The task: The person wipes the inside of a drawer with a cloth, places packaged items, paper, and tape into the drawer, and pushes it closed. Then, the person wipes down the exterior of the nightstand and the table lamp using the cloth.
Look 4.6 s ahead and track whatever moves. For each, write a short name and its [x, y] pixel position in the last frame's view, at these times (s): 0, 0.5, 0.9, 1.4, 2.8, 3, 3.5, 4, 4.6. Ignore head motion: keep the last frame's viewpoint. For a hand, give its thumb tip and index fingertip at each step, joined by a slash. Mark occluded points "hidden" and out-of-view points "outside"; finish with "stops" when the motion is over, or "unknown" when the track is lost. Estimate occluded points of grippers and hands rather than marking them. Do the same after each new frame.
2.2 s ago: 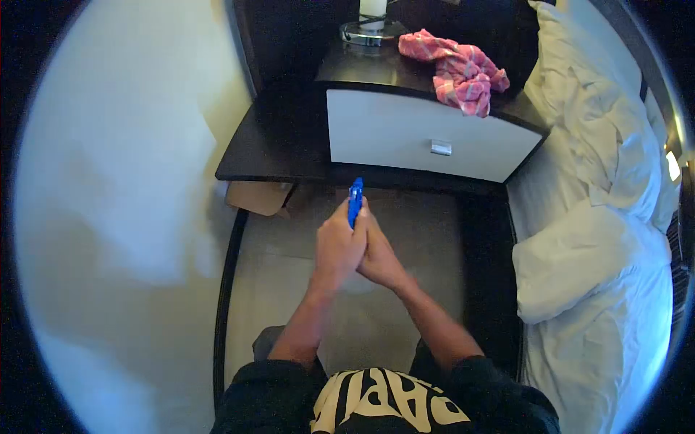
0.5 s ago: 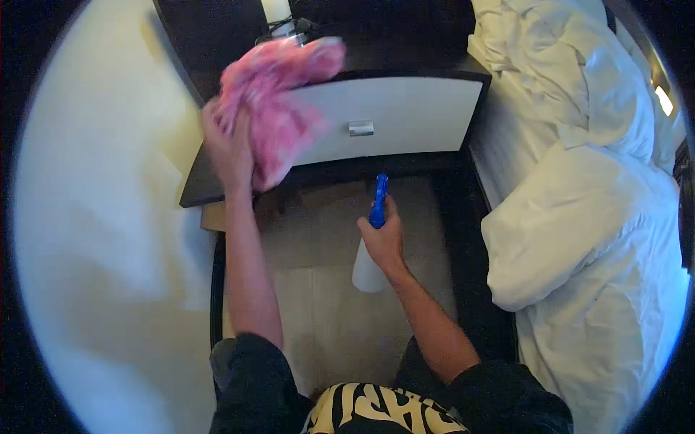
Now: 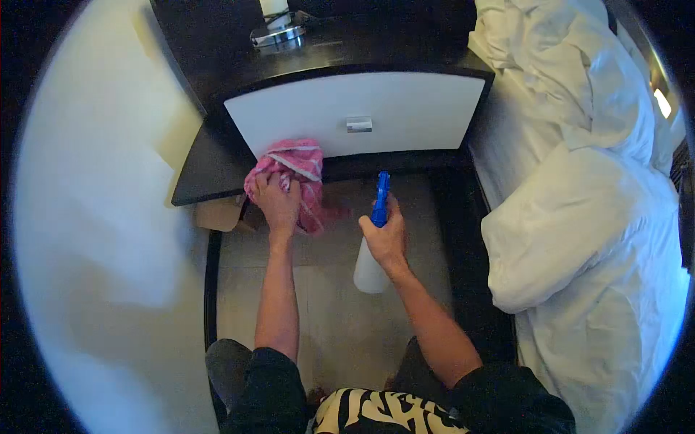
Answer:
pink checkered cloth: [291, 174] [375, 169] [446, 163] [374, 171] [424, 171] [405, 170] [291, 189] [286, 189] [276, 189]
white spray bottle with blue trigger: [376, 245] [407, 232] [431, 224] [400, 231] [425, 228] [407, 228] [374, 236] [376, 237] [349, 241]
left hand: [294, 181]/[281, 173] [388, 190]/[377, 164] [449, 180]/[455, 156] [381, 183]/[378, 165] [439, 182]/[440, 166] [416, 178]/[416, 164] [269, 164]/[273, 173] [319, 181]/[289, 166] [290, 192]/[275, 175]
right hand: [363, 218]/[382, 195] [402, 203]/[412, 190] [436, 196]/[440, 188] [399, 204]/[403, 193] [429, 200]/[434, 194] [409, 204]/[416, 195] [364, 216]/[365, 200] [364, 212]/[366, 201] [338, 220]/[341, 209]

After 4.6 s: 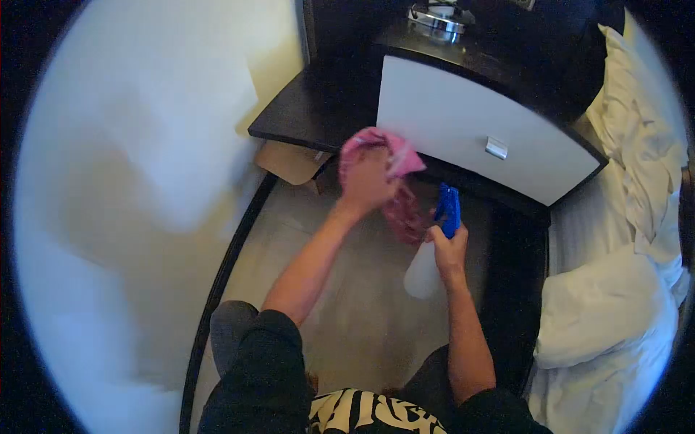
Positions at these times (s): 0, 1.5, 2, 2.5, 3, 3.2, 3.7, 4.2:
pink checkered cloth: [384, 168] [282, 136] [325, 141] [344, 159] [421, 180] [414, 179] [380, 171] hidden
white spray bottle with blue trigger: [433, 251] [423, 253] [428, 247] [456, 257] [459, 257] [449, 256] [475, 268] [481, 265]
left hand: [396, 177]/[388, 154] [305, 114]/[285, 107] [349, 123]/[335, 114] [372, 168]/[358, 150] [445, 192]/[431, 164] [432, 191]/[417, 161] [407, 175]/[387, 155] unknown
right hand: [433, 227]/[437, 216] [420, 231]/[421, 214] [425, 229]/[429, 212] [455, 239]/[459, 217] [458, 237]/[462, 222] [448, 234]/[451, 219] [477, 245]/[482, 231] [482, 240]/[487, 231]

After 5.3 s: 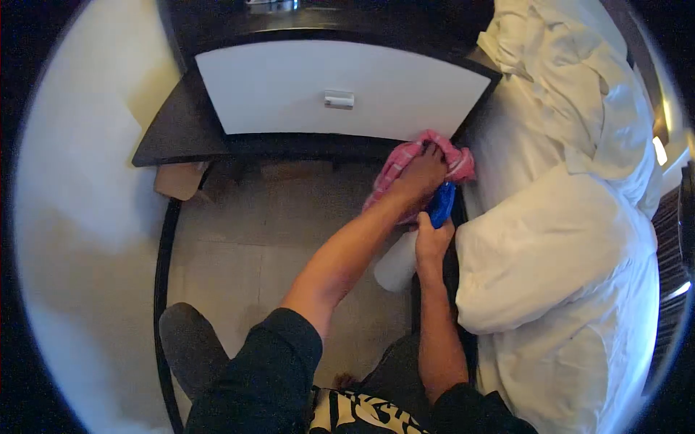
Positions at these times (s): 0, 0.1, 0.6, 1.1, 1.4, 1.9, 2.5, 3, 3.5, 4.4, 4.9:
pink checkered cloth: [421, 170] [423, 167] [388, 164] [329, 151] [294, 164] [255, 39] [384, 64] [368, 61] [274, 54] [390, 65] [339, 54]
white spray bottle with blue trigger: [412, 245] [406, 242] [372, 236] [322, 231] [322, 227] [333, 222] [357, 221] [322, 218] [343, 221] [346, 215] [336, 217]
left hand: [437, 175]/[441, 160] [434, 176]/[439, 161] [396, 168]/[407, 154] [323, 165]/[337, 146] [288, 158]/[294, 136] outside [458, 41]/[435, 42] [421, 40]/[383, 27] [263, 9]/[250, 18] [457, 48]/[421, 34] [372, 44]/[349, 19]
right hand: [421, 212]/[428, 205] [416, 210]/[424, 202] [376, 206]/[387, 193] [315, 205]/[324, 185] [316, 206]/[320, 187] [327, 203]/[334, 182] [354, 197]/[361, 184] [317, 197]/[327, 176] [342, 201]/[347, 178] [343, 194]/[350, 174] [334, 199]/[339, 184]

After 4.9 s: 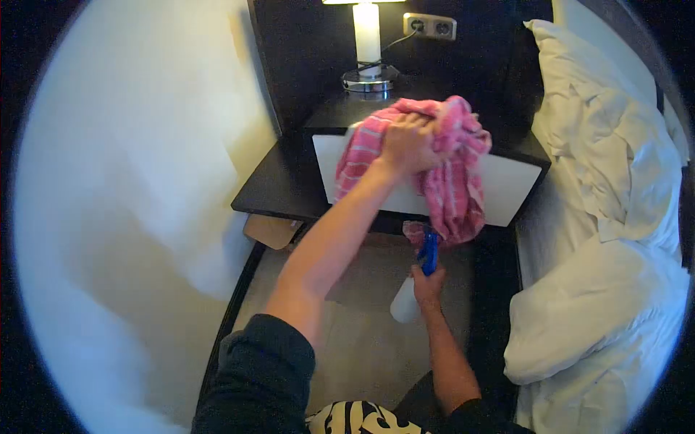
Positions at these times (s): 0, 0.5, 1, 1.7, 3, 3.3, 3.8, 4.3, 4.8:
pink checkered cloth: [429, 154] [377, 163] [381, 199] [394, 203] [367, 231] [399, 237] [357, 234] [328, 233] [371, 237]
white spray bottle with blue trigger: [415, 282] [424, 290] [425, 291] [426, 292] [430, 291] [425, 290] [413, 291] [416, 291] [432, 293]
left hand: [453, 148]/[435, 124] [390, 162]/[375, 142] [405, 206]/[402, 185] [431, 208]/[431, 186] [386, 229]/[381, 215] [426, 244]/[423, 223] [370, 232]/[366, 212] [343, 231]/[332, 210] [391, 237]/[382, 216]
right hand: [415, 268]/[420, 256] [424, 271]/[431, 256] [426, 272]/[433, 258] [427, 268]/[432, 262] [432, 269]/[437, 257] [428, 265]/[434, 254] [413, 270]/[417, 258] [415, 273]/[419, 258] [433, 275]/[437, 261]

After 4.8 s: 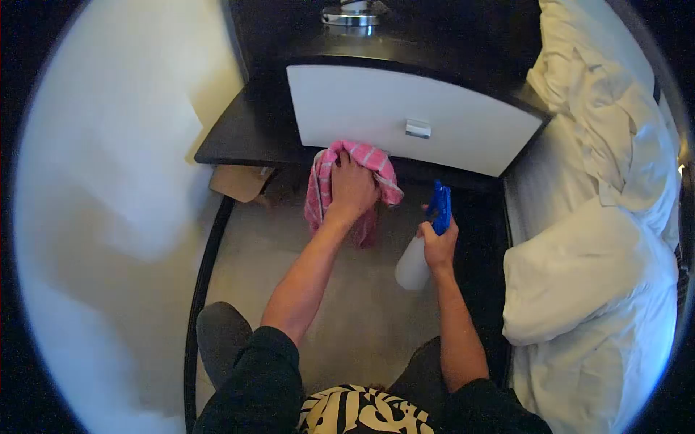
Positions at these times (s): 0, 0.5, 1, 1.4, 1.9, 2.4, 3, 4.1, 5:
pink checkered cloth: [351, 182] [409, 188] [440, 195] [434, 192] [328, 178] [256, 182] [259, 213] [266, 265] [148, 108]
white spray bottle with blue trigger: [421, 245] [447, 257] [453, 261] [434, 256] [418, 255] [396, 254] [393, 253] [309, 226] [339, 18]
left hand: [374, 182]/[364, 159] [431, 191]/[425, 166] [460, 198]/[461, 173] [444, 211]/[455, 186] [337, 183]/[336, 160] [250, 160]/[245, 144] [260, 206]/[259, 193] [267, 255]/[270, 248] [149, 62]/[151, 53]
right hand: [423, 225]/[427, 209] [455, 233]/[460, 222] [463, 239]/[475, 220] [444, 234]/[454, 216] [416, 236]/[424, 215] [389, 238]/[393, 218] [381, 233]/[385, 212] [275, 199]/[277, 180] outside

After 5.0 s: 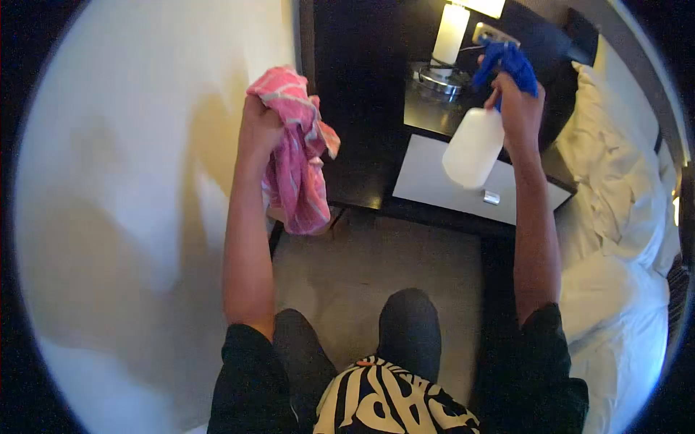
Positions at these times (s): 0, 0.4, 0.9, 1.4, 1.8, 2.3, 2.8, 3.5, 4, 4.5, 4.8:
pink checkered cloth: [295, 146] [349, 119] [345, 167] [346, 165] [355, 149] [367, 130] [332, 125] [362, 129] [328, 124] [321, 165] [339, 152]
white spray bottle with blue trigger: [484, 125] [469, 83] [458, 85] stops
left hand: [302, 94]/[301, 83] [356, 75]/[355, 69] [348, 199]/[348, 185] [371, 182]/[371, 158] [382, 158]/[386, 143] [393, 124]/[391, 114] [351, 115]/[348, 113] [389, 124]/[383, 110] [336, 116]/[322, 106] [338, 168]/[325, 148] unknown
right hand: [498, 76]/[487, 71] [480, 35]/[476, 39] [462, 48]/[467, 49] [359, 178]/[368, 158] [355, 164]/[372, 147] [356, 162]/[374, 148] [357, 164]/[378, 152] [359, 162]/[382, 151] [361, 161]/[382, 149] [360, 160]/[379, 149] [360, 162]/[377, 150]

